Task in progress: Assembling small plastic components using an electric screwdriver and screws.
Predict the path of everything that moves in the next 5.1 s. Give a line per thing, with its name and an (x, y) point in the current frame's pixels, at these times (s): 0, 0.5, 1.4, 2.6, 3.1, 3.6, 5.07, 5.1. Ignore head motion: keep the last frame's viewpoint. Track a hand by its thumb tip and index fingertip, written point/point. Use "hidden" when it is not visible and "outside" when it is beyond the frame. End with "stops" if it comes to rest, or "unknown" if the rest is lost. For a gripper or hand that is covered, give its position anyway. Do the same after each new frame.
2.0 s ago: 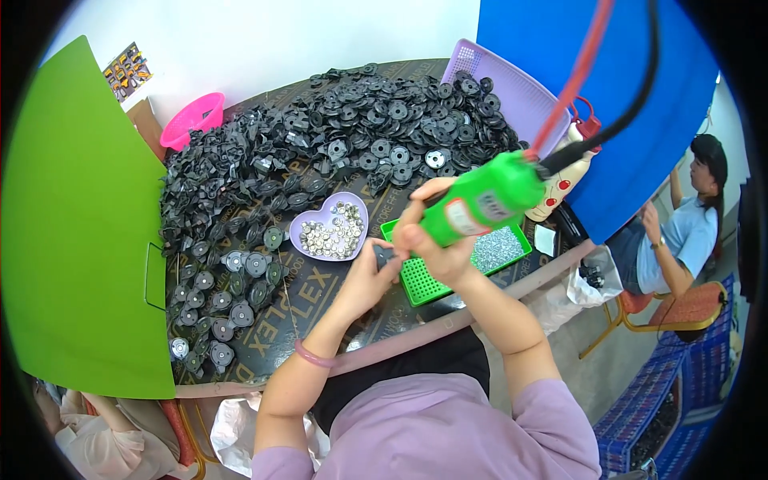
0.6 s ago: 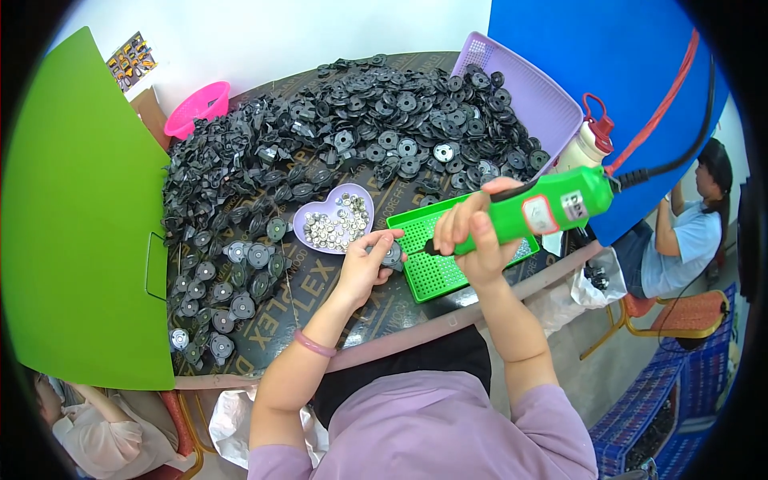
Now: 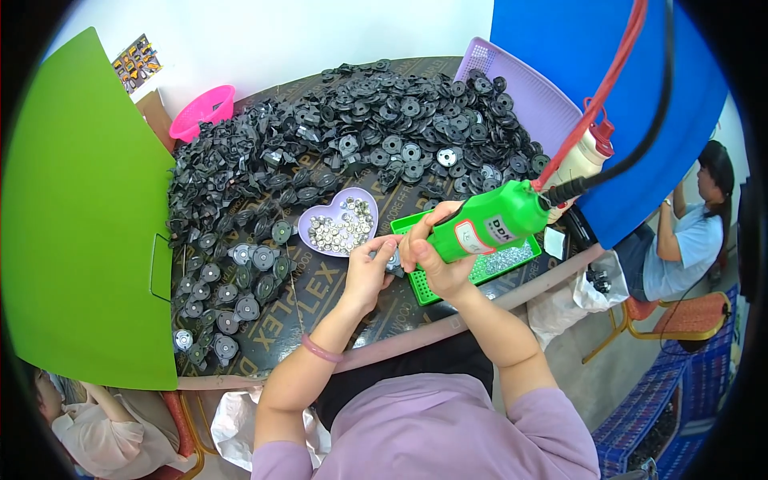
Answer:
green electric screwdriver: (482, 224) (512, 147) (523, 164) (478, 171) (479, 169) (527, 193) (498, 197) (494, 198)
black plastic disc assembly: (392, 262) (373, 294) hidden hidden hidden hidden hidden hidden
black plastic disc assembly: (226, 348) (226, 348) (224, 351) (378, 245) (387, 251) stops
left hand: (392, 239)/(404, 240) (362, 277)/(378, 280) (232, 345)/(214, 345) (376, 235)/(378, 238) (388, 235)/(391, 245) (393, 244)/(396, 248) (389, 238)/(392, 243) (389, 238)/(392, 243)
right hand: (415, 242)/(432, 215) (468, 164)/(463, 135) (486, 164)/(485, 139) (434, 180)/(447, 164) (436, 178)/(449, 164) (478, 186)/(488, 163) (434, 209)/(447, 179) (431, 211)/(445, 180)

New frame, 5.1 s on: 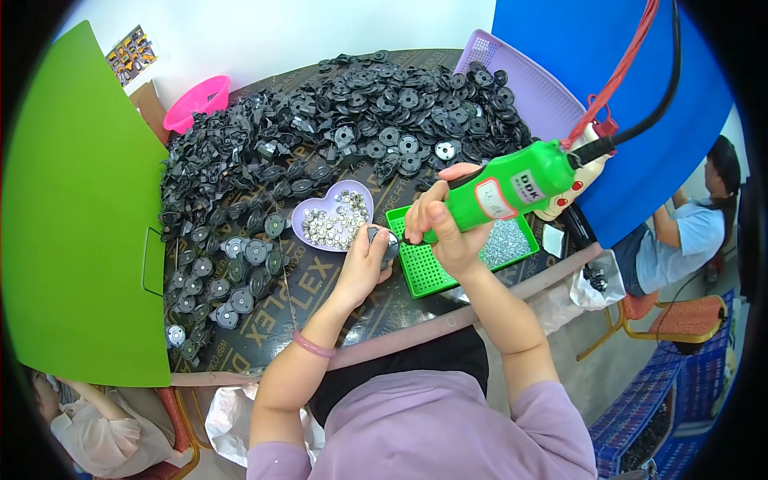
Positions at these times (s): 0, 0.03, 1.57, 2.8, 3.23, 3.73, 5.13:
green electric screwdriver: (498, 192) (494, 193) (494, 175) (535, 197) (508, 199) (519, 209) (536, 200)
left hand: (384, 231)/(387, 237) (384, 232)/(387, 237) (399, 246)/(390, 234) (405, 252)/(408, 238) (405, 254)/(410, 240) (400, 250)/(401, 236) (394, 244)/(402, 235)
right hand: (432, 204)/(446, 172) (429, 205)/(444, 173) (444, 189)/(457, 168) (492, 199)/(499, 167) (452, 203)/(462, 177) (455, 213)/(470, 181) (481, 198)/(493, 174)

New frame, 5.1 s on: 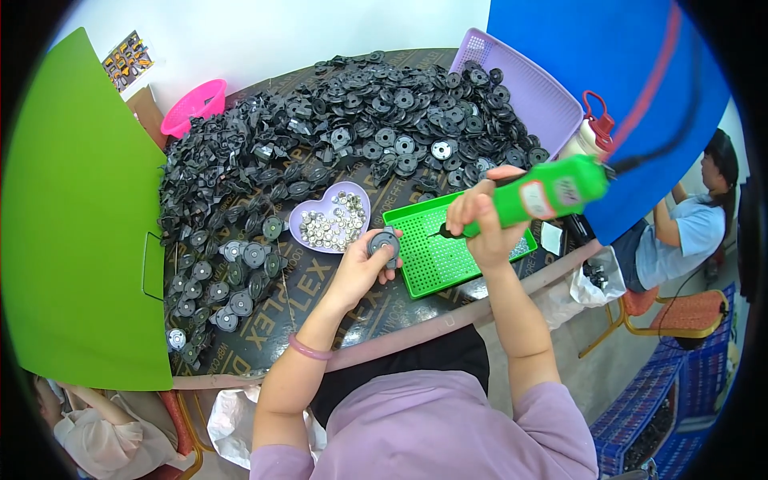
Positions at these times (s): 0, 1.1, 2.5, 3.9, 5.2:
green electric screwdriver: (532, 198) (494, 204) (482, 166) (518, 197) (493, 208)
black disc assembly with shiny face: (176, 338) (176, 338) (151, 299) (387, 253) (383, 251)
left hand: (392, 244)/(399, 236) (386, 255)/(384, 243) (161, 290)/(151, 293) (390, 244)/(392, 247) (386, 242)/(393, 243)
right hand: (476, 197)/(488, 172) (421, 219)/(433, 175) (430, 179)/(443, 155) (468, 197)/(478, 167) (428, 221)/(443, 190)

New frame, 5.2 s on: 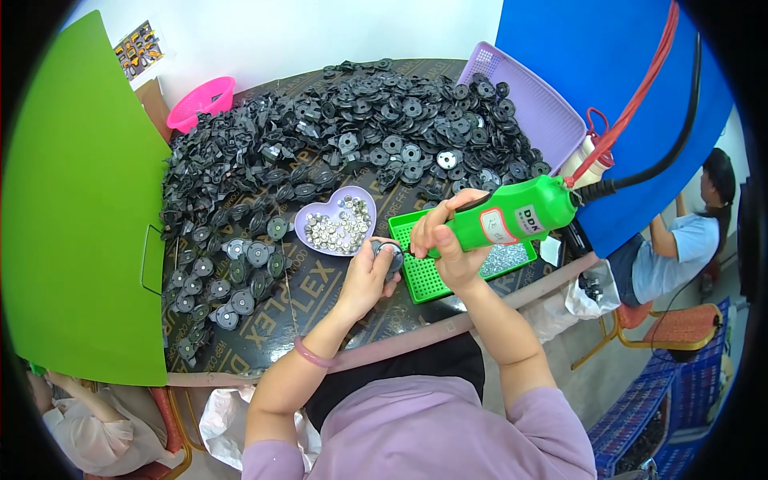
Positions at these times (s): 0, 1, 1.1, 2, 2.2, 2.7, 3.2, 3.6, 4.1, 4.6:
green electric screwdriver: (499, 217) (479, 177) (481, 177) (503, 211) (489, 211) (512, 213) (497, 187) (481, 179) (507, 183) (506, 221)
black disc assembly with shiny face: (388, 256) (395, 256) (393, 254) (396, 256) (396, 256) (401, 253) (376, 238) (371, 235) (385, 247) (388, 253)
left hand: (390, 248)/(396, 248) (401, 252)/(405, 250) (399, 252)/(405, 251) (404, 256)/(404, 251) (403, 256)/(401, 251) (407, 254)/(404, 249) (383, 240)/(382, 228) (382, 239)/(377, 228) (390, 246)/(396, 236) (393, 251)/(397, 241)
right hand: (437, 227)/(452, 198) (436, 187)/(449, 171) (437, 186)/(452, 171) (440, 217)/(457, 188) (422, 220)/(440, 191) (448, 219)/(466, 187) (455, 190)/(470, 172) (437, 191)/(450, 174) (465, 184)/(477, 165) (441, 221)/(460, 189)

